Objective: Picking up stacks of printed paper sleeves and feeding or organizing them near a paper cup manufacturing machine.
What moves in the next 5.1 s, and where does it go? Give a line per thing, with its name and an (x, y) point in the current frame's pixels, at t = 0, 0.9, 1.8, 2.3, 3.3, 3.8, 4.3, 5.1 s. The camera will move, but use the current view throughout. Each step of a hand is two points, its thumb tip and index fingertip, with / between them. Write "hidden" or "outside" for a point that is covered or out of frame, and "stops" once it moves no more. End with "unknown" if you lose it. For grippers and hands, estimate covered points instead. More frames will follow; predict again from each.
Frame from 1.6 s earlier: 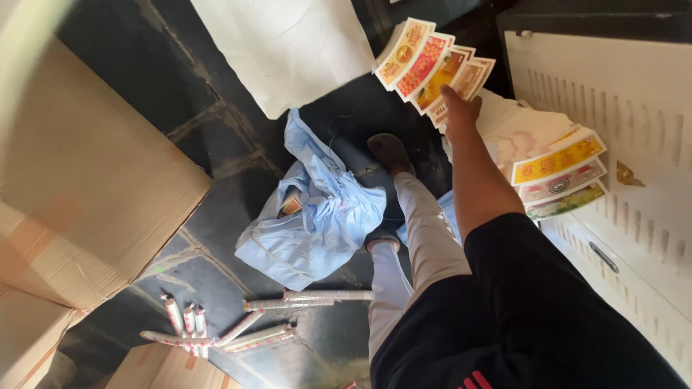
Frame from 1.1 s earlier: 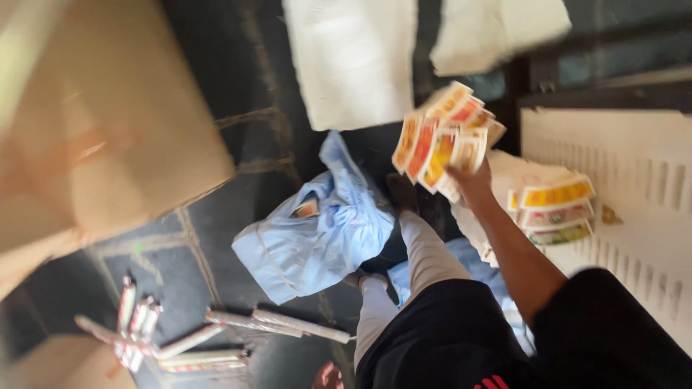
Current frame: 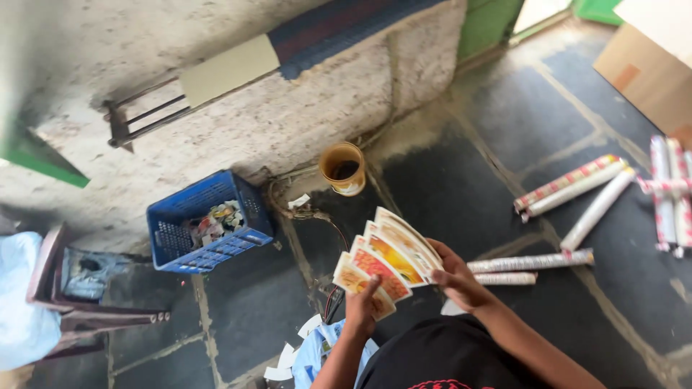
stack of red and orange printed paper sleeves: (370, 279) (338, 133) (201, 166) (212, 216) (189, 149) (144, 92) (172, 77) (168, 87)
stack of yellow and brown printed paper sleeves: (407, 249) (375, 49) (296, 35) stops
left hand: (379, 277)/(375, 265) (345, 133)/(333, 128) (203, 163)/(200, 165) (212, 212)/(210, 217) (196, 154)/(188, 154) (141, 100)/(143, 97) (140, 88)/(160, 101) (169, 100)/(178, 103)
right hand: (434, 273)/(418, 243) (394, 28)/(379, 39) (316, 72)/(330, 79) (308, 149)/(313, 147) (193, 148)/(191, 147) (135, 91)/(147, 85) (167, 65)/(176, 79) (148, 99)/(151, 73)

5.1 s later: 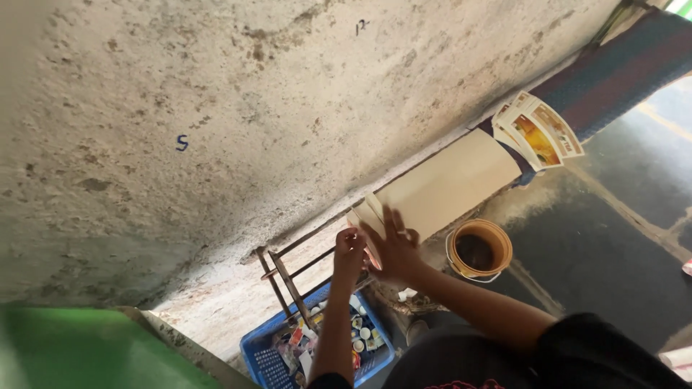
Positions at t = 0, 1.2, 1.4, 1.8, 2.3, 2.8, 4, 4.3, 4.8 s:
stack of yellow and brown printed paper sleeves: (537, 132) (528, 132) (529, 144) (527, 146) (506, 190) (442, 289) (377, 265) (326, 267) (345, 254)
left hand: (362, 238)/(359, 234) (375, 244)/(352, 236) (364, 243)/(344, 238) (429, 245)/(425, 243) (454, 220)/(437, 207) (443, 300)/(423, 272) (340, 265)/(350, 257) (308, 259)/(330, 267) (334, 261)/(336, 252)
right hand: (369, 257)/(367, 216) (515, 159)/(556, 121) (542, 156)/(554, 110) (536, 155)/(559, 132) (525, 188)/(522, 170) (464, 328)/(464, 266) (405, 251)/(403, 254) (451, 220)/(418, 249) (358, 293)/(360, 238)

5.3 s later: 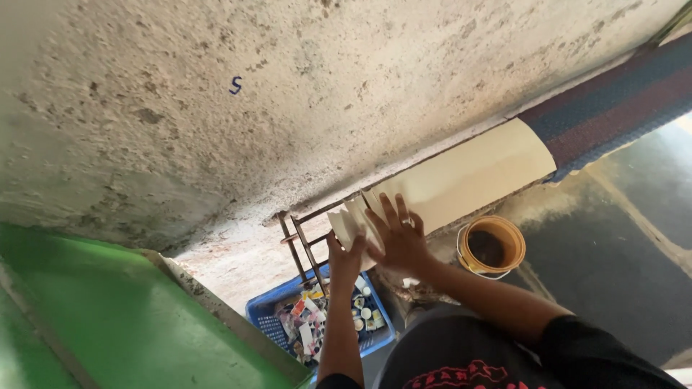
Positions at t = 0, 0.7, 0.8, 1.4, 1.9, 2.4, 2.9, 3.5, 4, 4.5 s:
stack of yellow and brown printed paper sleeves: (353, 224) (363, 228) (363, 229) (359, 229) (366, 233) (364, 235) (365, 225) (360, 219) (369, 226) (374, 229)
left hand: (358, 232)/(344, 227) (350, 230)/(334, 227) (351, 227)/(344, 227) (365, 244)/(341, 227) (340, 234)/(338, 224) (361, 248)/(354, 230) (372, 249)/(342, 225) (327, 242)/(345, 226) (371, 241)/(350, 220) (387, 244)/(346, 225)
right hand: (366, 243)/(371, 209) (379, 216)/(377, 179) (377, 215)/(373, 184) (351, 197)/(349, 169) (356, 209)/(353, 181) (349, 221)/(345, 194) (389, 206)/(403, 171) (341, 221)/(349, 187) (401, 196)/(399, 170) (462, 179)/(460, 152)

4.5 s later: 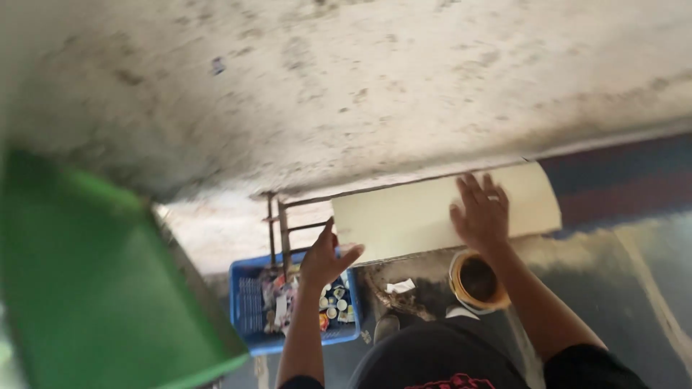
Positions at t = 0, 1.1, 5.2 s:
left hand: (360, 248)/(329, 217) outside unknown
right hand: (454, 206)/(461, 178) (470, 264)/(460, 250) outside

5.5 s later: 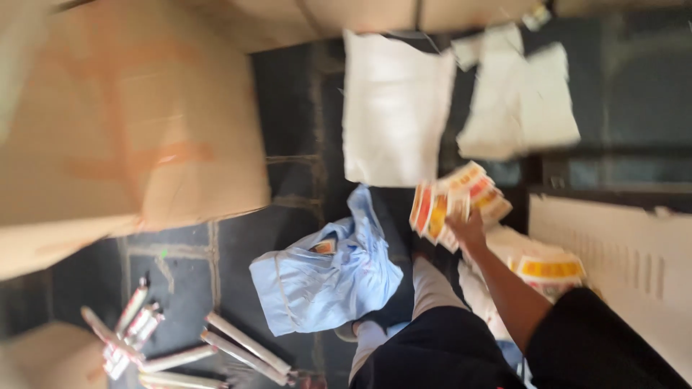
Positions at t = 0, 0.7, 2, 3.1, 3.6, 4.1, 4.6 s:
bunch of mixed-colour printed paper sleeves: (456, 205) outside outside outside outside outside outside
left hand: (313, 361)/(314, 353) outside outside outside outside outside outside
right hand: (444, 218)/(459, 208) outside outside outside outside outside outside

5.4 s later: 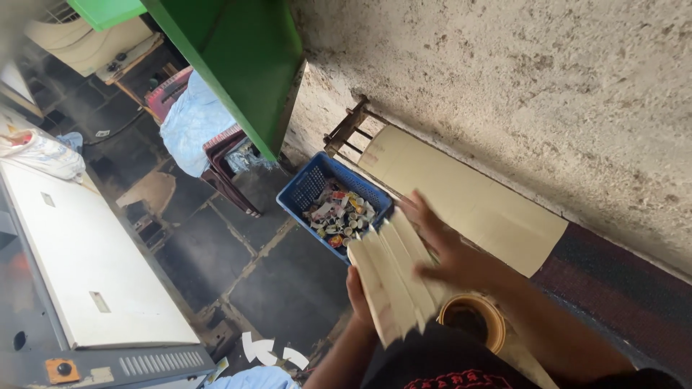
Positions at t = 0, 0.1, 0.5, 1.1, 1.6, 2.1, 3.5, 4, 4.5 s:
bunch of mixed-colour printed paper sleeves: (394, 277) (404, 303) (420, 324) (345, 226) (326, 131) (362, 122) (358, 130) (346, 122) (352, 128)
left hand: (350, 272)/(406, 246) (350, 277)/(419, 252) (366, 312)/(431, 293) (335, 217)/(361, 218) (318, 126)/(321, 118) (343, 129)/(352, 133) (341, 127)/(340, 124) (344, 119)/(341, 124) (324, 129)/(325, 129)
right hand: (409, 280)/(410, 200) (445, 220)/(419, 185) (483, 224)/(390, 247) (364, 223)/(370, 189) (312, 137)/(343, 120) (333, 124)/(362, 113) (331, 144)/(344, 125) (340, 108)/(350, 90) (349, 122)/(376, 108)

